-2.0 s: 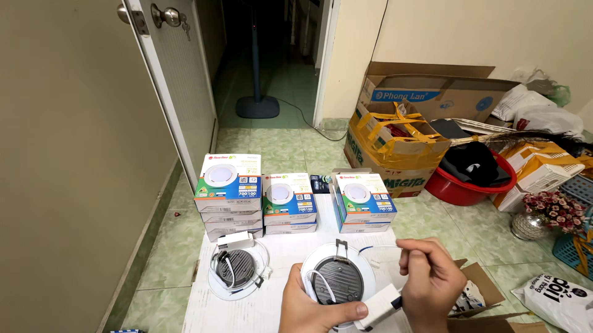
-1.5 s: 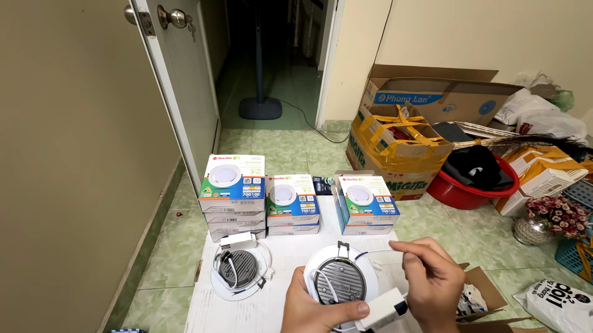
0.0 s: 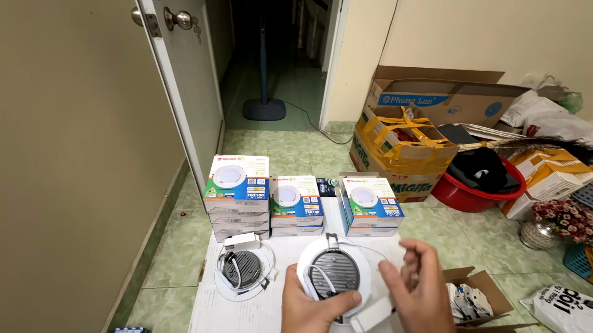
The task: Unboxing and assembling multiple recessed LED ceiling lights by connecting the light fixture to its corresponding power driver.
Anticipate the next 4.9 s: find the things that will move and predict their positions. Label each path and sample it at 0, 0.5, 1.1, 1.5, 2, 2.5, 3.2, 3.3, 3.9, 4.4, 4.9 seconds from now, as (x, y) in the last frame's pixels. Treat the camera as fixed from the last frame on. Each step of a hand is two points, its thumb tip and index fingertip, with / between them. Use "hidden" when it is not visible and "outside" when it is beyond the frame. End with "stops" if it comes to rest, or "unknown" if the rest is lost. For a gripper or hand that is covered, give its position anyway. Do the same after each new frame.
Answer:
round LED downlight with attached driver: (335, 276) (308, 254) (322, 265) (340, 274) (341, 275) (341, 277) (349, 280) (355, 284) (360, 287) (365, 286) (376, 295)
left hand: (357, 292)/(321, 266) (325, 258)/(296, 250) (334, 272)/(303, 258) (349, 280)/(325, 264) (346, 279)/(326, 266) (346, 279)/(326, 267) (351, 285)/(334, 268) (357, 289)/(340, 270) (348, 290)/(347, 268) (352, 290)/(349, 263) (359, 300)/(356, 261)
right hand: (385, 264)/(397, 244) (328, 306)/(314, 276) (386, 295)/(392, 264) (411, 290)/(426, 254) (416, 295)/(422, 260) (423, 309)/(432, 268) (417, 300)/(420, 263) (413, 299)/(407, 264) (411, 288)/(404, 261) (411, 290)/(389, 264) (401, 305)/(402, 266)

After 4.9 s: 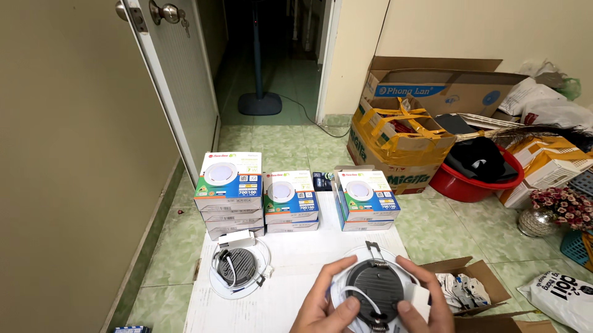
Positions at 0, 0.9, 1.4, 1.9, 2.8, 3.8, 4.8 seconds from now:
left hand: (355, 296)/(352, 256) (354, 287)/(355, 275) (348, 287)/(351, 272) (340, 293)/(346, 287) (364, 326)/(363, 262) (363, 311)/(359, 260) (347, 288)/(354, 275)
right hand: (398, 299)/(399, 260) (409, 289)/(413, 255) (407, 289)/(414, 255) (391, 292)/(408, 259) (389, 303)/(385, 260) (393, 293)/(389, 260) (421, 295)/(407, 264)

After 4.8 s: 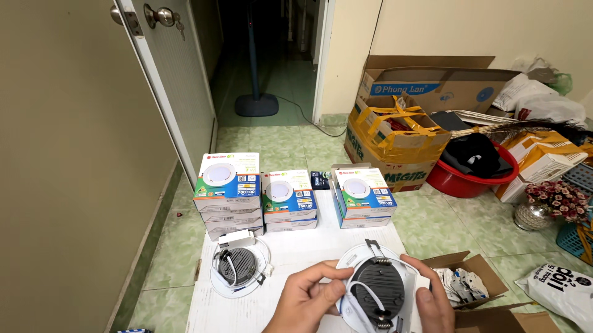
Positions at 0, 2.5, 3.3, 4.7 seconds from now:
round LED downlight with attached driver: (377, 288) (295, 232) (260, 220) (305, 269)
white and blue downlight box: (363, 191) (363, 191) (359, 194) (321, 317)
left hand: (344, 283)/(351, 271) (277, 234)/(269, 226) (245, 222)/(239, 216) (292, 264)/(287, 260)
right hand: (417, 288)/(403, 259) (417, 312)/(401, 293) (339, 195)/(377, 173) (332, 327)/(320, 288)

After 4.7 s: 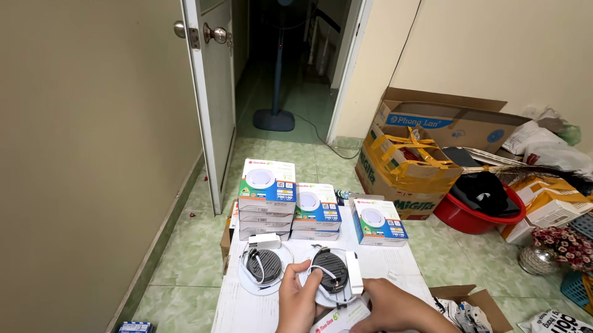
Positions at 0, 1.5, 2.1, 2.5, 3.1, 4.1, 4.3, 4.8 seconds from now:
round LED downlight with attached driver: (329, 273) (360, 274) (358, 276) (356, 274) (356, 276) (355, 280) (355, 280) (357, 284)
white and blue downlight box: (341, 320) (349, 295) (353, 295) stops
left hand: (318, 267)/(312, 263) (349, 289)/(351, 281) (341, 287)/(340, 277) (337, 283)/(336, 277) (335, 286)/(337, 274) (331, 270)/(342, 264) (330, 271)/(340, 266) (333, 286)/(334, 278)
right hand: (353, 329)/(341, 293) (374, 287)/(380, 263) (377, 286)/(385, 263) (380, 287)/(380, 253) (375, 287)/(368, 256) (379, 279)/(372, 267) (382, 277)/(370, 269) (393, 285)/(365, 278)

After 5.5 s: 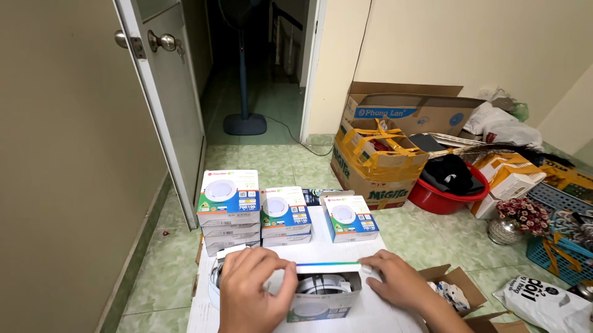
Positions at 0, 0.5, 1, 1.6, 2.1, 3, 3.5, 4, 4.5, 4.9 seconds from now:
white and blue downlight box: (322, 299) (327, 293) (332, 255) stops
small white wire connector: (367, 268) (357, 228) (324, 240) (332, 241) (334, 244) (335, 243) (336, 244) (335, 247) (337, 247) (341, 247)
left hand: (291, 261)/(288, 270) (321, 256)/(319, 251) (320, 239)/(318, 220) (326, 241)/(320, 222) (332, 247)/(328, 229) (332, 247)/(327, 225) (334, 247)/(330, 229) (333, 248)/(329, 231) (335, 250)/(330, 229) (338, 246)/(335, 230)
right hand: (367, 277)/(358, 260) (359, 234)/(352, 218) (331, 245)/(320, 232) (336, 254)/(335, 231) (335, 252)/(335, 238) (338, 257)/(333, 231) (340, 256)/(336, 238) (342, 254)/(336, 237) (340, 260)/(336, 237) (339, 264)/(340, 237)

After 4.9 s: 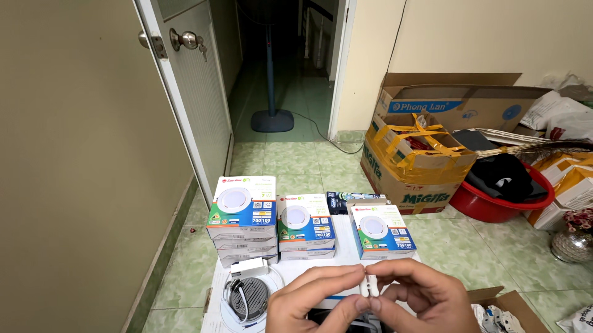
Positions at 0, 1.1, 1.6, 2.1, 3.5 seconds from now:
left hand: (365, 291)/(362, 270) (362, 298)/(356, 273) (356, 296)/(356, 274) (356, 293)/(354, 275) (359, 296)/(356, 281)
right hand: (367, 301)/(368, 267) (364, 301)/(362, 272) (364, 301)/(368, 273) (359, 301)/(366, 276) (361, 301)/(361, 278)

